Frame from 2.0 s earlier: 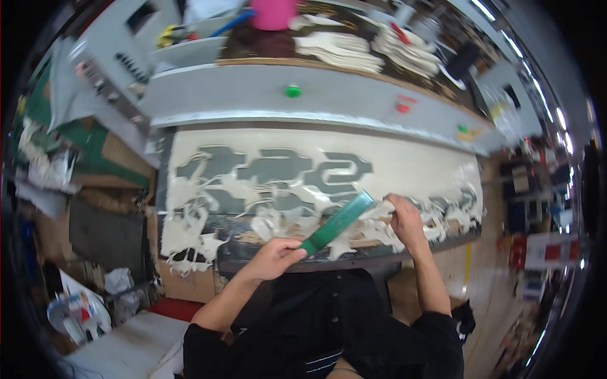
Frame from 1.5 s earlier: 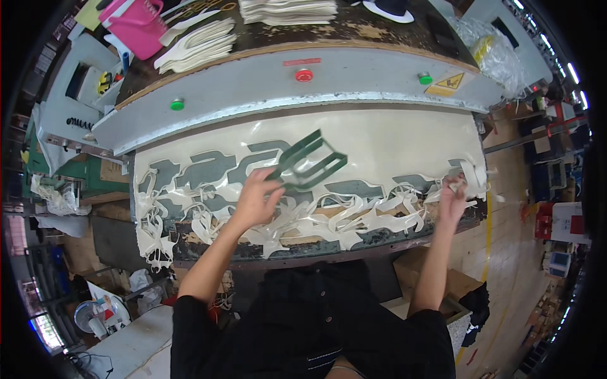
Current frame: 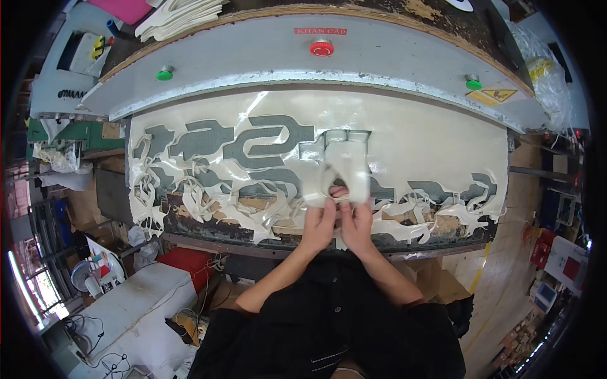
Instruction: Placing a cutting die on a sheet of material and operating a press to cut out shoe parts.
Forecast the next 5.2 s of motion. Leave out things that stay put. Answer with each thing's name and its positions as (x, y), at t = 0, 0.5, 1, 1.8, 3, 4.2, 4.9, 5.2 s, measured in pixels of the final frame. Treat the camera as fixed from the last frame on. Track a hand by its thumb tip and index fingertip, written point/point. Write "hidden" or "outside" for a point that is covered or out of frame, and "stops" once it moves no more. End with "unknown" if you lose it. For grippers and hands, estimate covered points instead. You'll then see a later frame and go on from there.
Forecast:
green metal cutting die: (337, 147) (337, 147) (336, 151) (334, 152) (351, 183) (351, 183) (334, 142) (335, 145)
bunch of cream cut shoe parts: (337, 178) (301, 196) (300, 202) (309, 206) (299, 254) (279, 253) hidden hidden
left hand: (342, 206)/(343, 192) (247, 191)/(286, 192) (299, 183)/(291, 151) (311, 195)/(297, 158) (299, 243)/(283, 226) (291, 241)/(282, 221) (311, 179)/(288, 150) (309, 179)/(286, 149)
right hand: (349, 196)/(342, 189) (309, 229)/(301, 218) (357, 174)/(366, 148) (368, 185)/(371, 162) (501, 154)/(518, 169) (354, 243)/(362, 234) (351, 168)/(350, 121) (354, 167)/(350, 121)

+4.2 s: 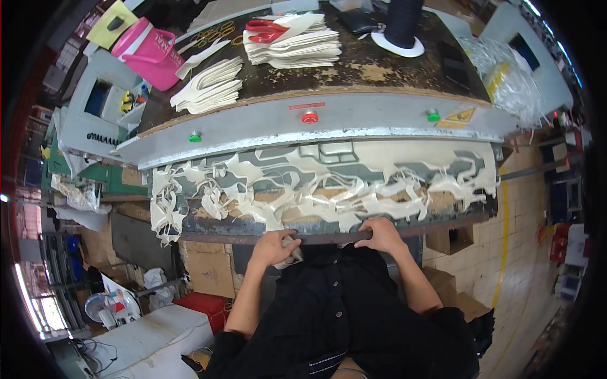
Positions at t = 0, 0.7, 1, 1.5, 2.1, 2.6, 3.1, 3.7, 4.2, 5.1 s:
green metal cutting die: (330, 152) (322, 141) (318, 132) (352, 106) (363, 126) (365, 145) (333, 124) (335, 126) (338, 127) (341, 129)
left hand: (300, 237)/(292, 223) (313, 186)/(293, 168) (312, 186)/(291, 167) (312, 182)/(294, 166) (310, 183)/(292, 166) (310, 183)/(292, 166) (311, 184)/(293, 167) (326, 164)/(316, 148) (328, 165)/(318, 151) (327, 162)/(322, 157)
right hand: (358, 237)/(364, 228) (345, 175)/(337, 138) (344, 166)/(334, 130) (365, 129)/(389, 101) (350, 174)/(377, 147) (380, 177)/(360, 141) (340, 152)/(338, 119) (368, 151)/(371, 140) (352, 159)/(355, 139) (362, 156)/(368, 141)

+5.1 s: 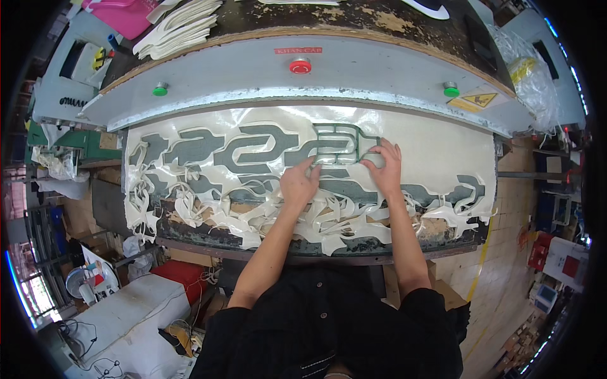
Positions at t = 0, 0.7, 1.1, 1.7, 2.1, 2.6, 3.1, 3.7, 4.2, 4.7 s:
left hand: (318, 166)/(311, 157) (322, 165)/(315, 147) (329, 165)/(328, 152) (327, 170)/(324, 151) (320, 185)/(305, 160) (321, 190)/(305, 161) (321, 190)/(308, 162) stops
right hand: (360, 162)/(370, 146) (353, 179)/(359, 171) (361, 185)/(361, 177) (359, 192)/(360, 185) (360, 160)/(372, 133) stops

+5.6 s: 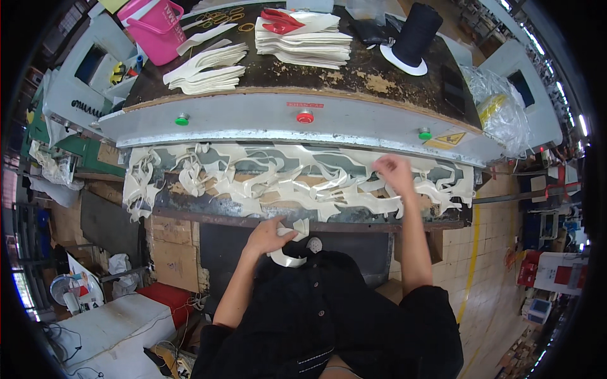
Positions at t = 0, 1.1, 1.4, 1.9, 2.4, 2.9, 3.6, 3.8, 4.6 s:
green metal cutting die: hidden (334, 133) (331, 147) (344, 142) (347, 159) (291, 186) (267, 183) (257, 181) (282, 204)
bunch of cream cut shoe parts: (294, 243) (275, 238) (301, 215) (294, 219) (258, 187) (260, 133) (255, 167) (254, 172) (161, 112)
cream material sheet with cutouts: (299, 168) (305, 172) (294, 192) stops
dark sliding press table: (299, 187) (304, 191) (294, 211) stops
left hand: (296, 233)/(283, 213) (287, 224)/(282, 206) (298, 201)/(289, 188) (291, 206)/(284, 198) (250, 197)/(241, 174) (258, 158)/(261, 147) (247, 199)/(252, 177) (246, 192)/(248, 178) (147, 117)/(149, 110)
right hand: (373, 162)/(376, 164) (347, 216)/(347, 208) (354, 156)/(353, 139) (355, 163)/(364, 148) (359, 186)/(364, 185) (309, 200)/(301, 198) (271, 205)/(265, 201) (263, 202)/(258, 196) (297, 242)/(296, 244)

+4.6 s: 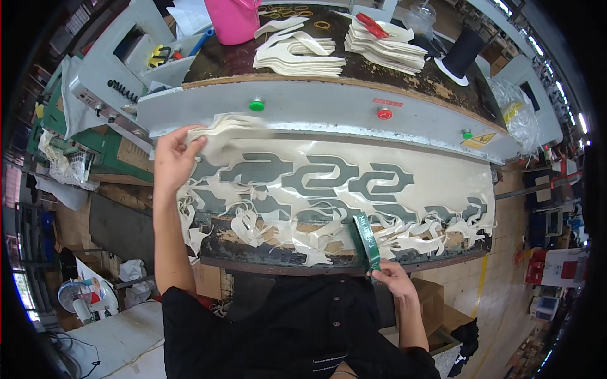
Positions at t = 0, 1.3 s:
green metal cutting die: (366, 243) (387, 225)
bunch of cream cut shoe parts: (226, 133) (324, 194)
left hand: (205, 138)/(207, 128) (298, 202)/(317, 178)
right hand: (372, 273)/(369, 275) (313, 198)/(314, 180)

